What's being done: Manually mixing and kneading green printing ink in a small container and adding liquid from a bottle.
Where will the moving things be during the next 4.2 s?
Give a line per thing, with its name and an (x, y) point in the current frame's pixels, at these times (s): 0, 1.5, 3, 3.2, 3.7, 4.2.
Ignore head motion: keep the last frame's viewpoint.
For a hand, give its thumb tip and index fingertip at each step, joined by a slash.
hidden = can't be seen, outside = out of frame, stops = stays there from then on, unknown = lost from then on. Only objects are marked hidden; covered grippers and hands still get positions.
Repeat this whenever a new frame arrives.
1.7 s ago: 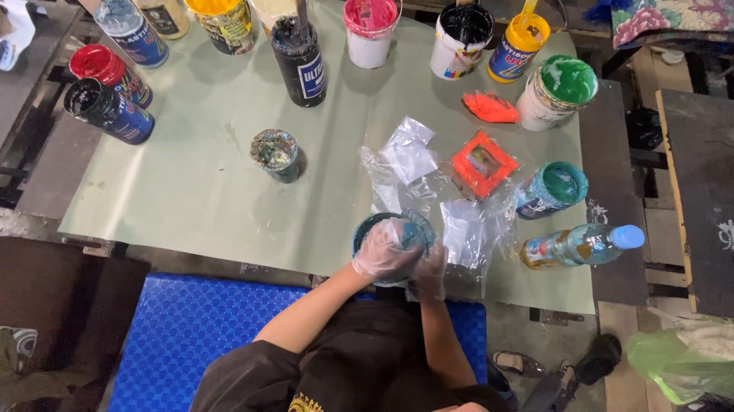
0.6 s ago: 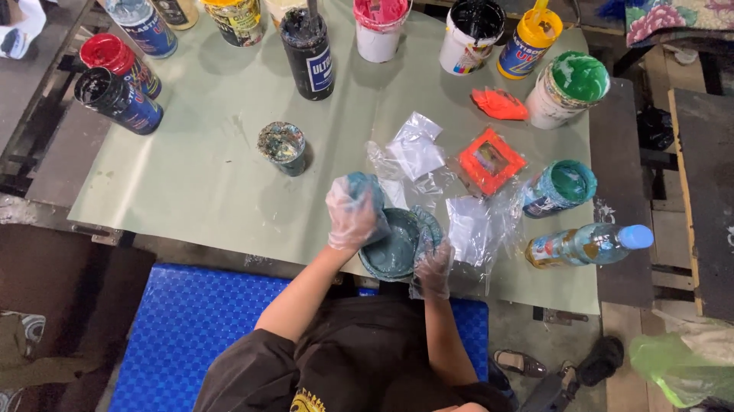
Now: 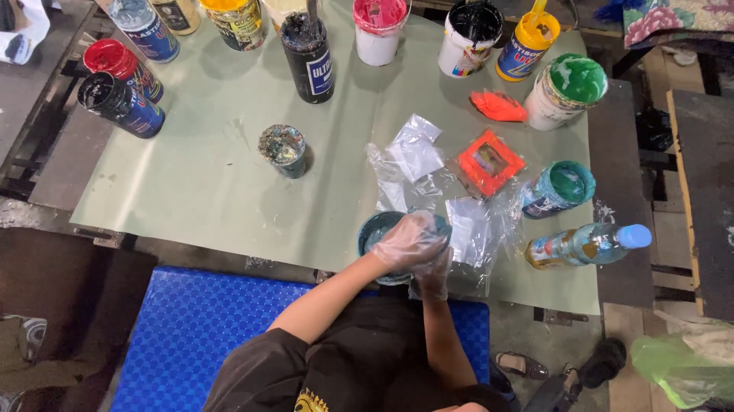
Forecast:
ink-coated mixing spatula: (427, 233) (415, 221) (407, 219) (406, 235) (414, 213) (417, 236)
small tub of teal ink: (392, 245) (400, 243) (407, 237) (411, 237) (405, 238) (409, 245)
left hand: (423, 223)/(423, 230) (426, 239)/(416, 223) (419, 234)/(416, 223) (424, 251)/(422, 234) (426, 221)/(421, 211) (428, 248)/(426, 236)
right hand: (413, 251)/(436, 233) (453, 209)/(432, 207) (467, 214)/(450, 210) (462, 215)/(441, 212) (455, 223)/(442, 219) (438, 226)/(438, 206)

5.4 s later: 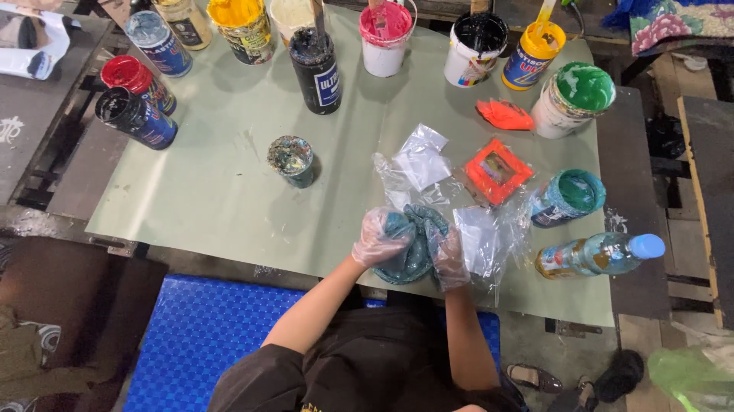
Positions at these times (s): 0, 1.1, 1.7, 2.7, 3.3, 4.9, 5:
ink-coated mixing spatula: (399, 232) (400, 217) (424, 223) (430, 233) (422, 205) (403, 224) (412, 228)
left hand: (405, 233)/(401, 227) (417, 202)/(400, 204) (441, 231)/(432, 220) (443, 248)/(433, 235) (431, 208)/(433, 196) (413, 241)/(418, 229) (429, 233)/(423, 235)
right hand: (424, 258)/(448, 225) (427, 253)/(430, 219) (428, 243)/(442, 192) (427, 235)/(436, 201) (411, 247)/(429, 212) (451, 223)/(444, 240) (442, 223)/(427, 240)

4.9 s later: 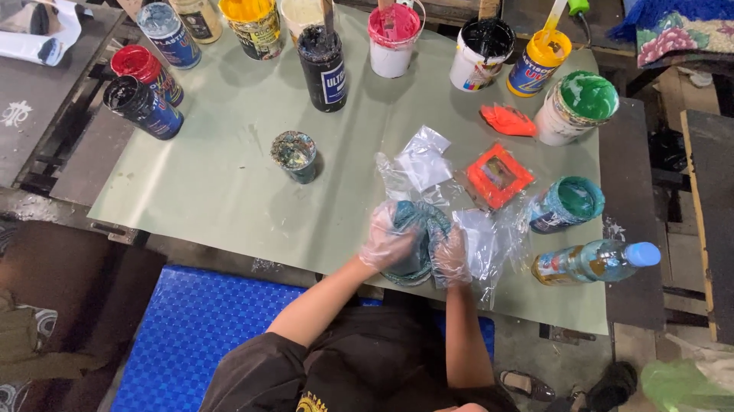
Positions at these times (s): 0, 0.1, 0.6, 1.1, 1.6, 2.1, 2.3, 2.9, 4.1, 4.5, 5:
ink-coated mixing spatula: (405, 223) (415, 227) (409, 212) (401, 238) (433, 223) (395, 198) (394, 201) (395, 198) (413, 220) (410, 211) (413, 219)
left hand: (414, 241)/(420, 230) (430, 233)/(425, 235) (435, 212)/(424, 212) (415, 251)/(415, 236) (439, 235)/(442, 222) (407, 171)/(400, 181) (401, 177)/(398, 182) (405, 188)/(404, 197) (422, 225)/(417, 232) (427, 209)/(418, 213) (424, 227)/(416, 227)
right hand: (453, 224)/(445, 241) (444, 224)/(428, 240) (457, 231)/(436, 229) (463, 234)/(446, 231) (444, 228)/(433, 224) (461, 224)/(445, 227) (463, 231)/(446, 229) (462, 235)/(447, 226) (453, 237)/(441, 241) (461, 227)/(443, 223) (464, 227)/(445, 226)

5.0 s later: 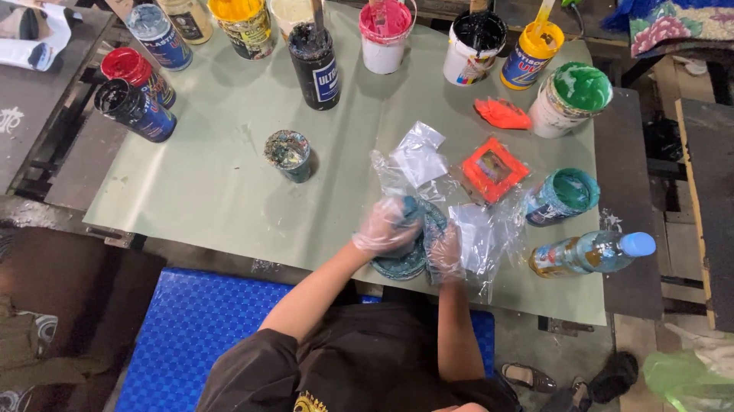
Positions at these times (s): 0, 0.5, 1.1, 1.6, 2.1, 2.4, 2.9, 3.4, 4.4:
ink-coated mixing spatula: (408, 215) (391, 212) (391, 210) (421, 210) (390, 209) (421, 225) (423, 232) (420, 223) (423, 219)
left hand: (420, 223)/(412, 224) (409, 196)/(398, 194) (403, 194)/(399, 191) (432, 211)/(425, 209) (419, 221)/(415, 210) (432, 242)/(430, 231) (433, 242)/(427, 235) (422, 242)/(419, 227) (441, 222)/(434, 223)
right hand: (462, 222)/(443, 222) (462, 224)/(443, 226) (455, 221)/(443, 224) (435, 220)/(430, 229) (452, 217)/(443, 224) (448, 212)/(438, 219) (442, 217)/(434, 222) (453, 214)/(438, 219) (453, 219)/(433, 219)

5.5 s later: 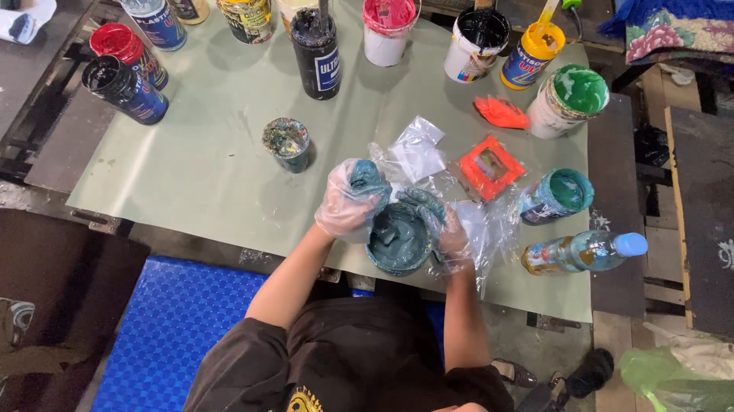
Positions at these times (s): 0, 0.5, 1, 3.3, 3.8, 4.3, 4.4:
ink-coated mixing spatula: (373, 197) (392, 197) (407, 204) (392, 238) (414, 227) (392, 224) (399, 227)
left hand: (392, 195)/(384, 180) (405, 208)/(399, 187) (429, 207)/(422, 202) (394, 253)/(400, 245) (424, 240)/(421, 227) (400, 238)/(395, 224) (399, 244)/(393, 231)
right hand: (419, 220)/(418, 206) (440, 207)/(443, 195) (449, 216)/(436, 215) (443, 223)/(426, 217) (435, 227)/(433, 237) (414, 223)/(420, 224) (414, 223)/(421, 223)

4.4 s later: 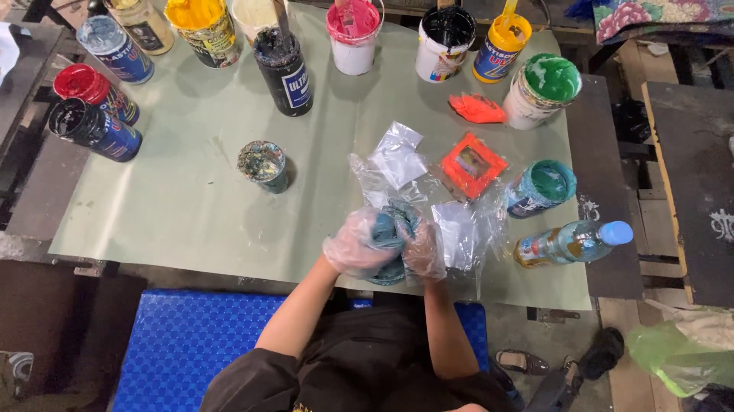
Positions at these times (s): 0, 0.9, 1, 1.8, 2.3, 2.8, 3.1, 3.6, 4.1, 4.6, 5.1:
ink-coated mixing spatula: (384, 232) (368, 219) (371, 222) (369, 223) (368, 225) (360, 224) (361, 225) (361, 212) (379, 228) (398, 234) (392, 227)
left hand: (386, 250)/(379, 237) (387, 229)/(381, 214) (391, 226)/(387, 212) (378, 227)/(380, 214) (356, 231)/(364, 213) (359, 216)/(354, 204) (363, 211)/(361, 207) (374, 206)/(364, 193) (396, 230)/(389, 214) (406, 245)/(403, 239) (397, 239)/(394, 234)
right hand: (399, 227)/(406, 226) (386, 225)/(395, 212) (383, 233)/(394, 214) (402, 229)/(402, 209) (420, 224)/(407, 207) (424, 217)/(405, 205) (427, 222)/(407, 206) (398, 233)/(411, 209) (393, 217)/(404, 213) (384, 221)/(394, 218) (391, 217)/(400, 216)

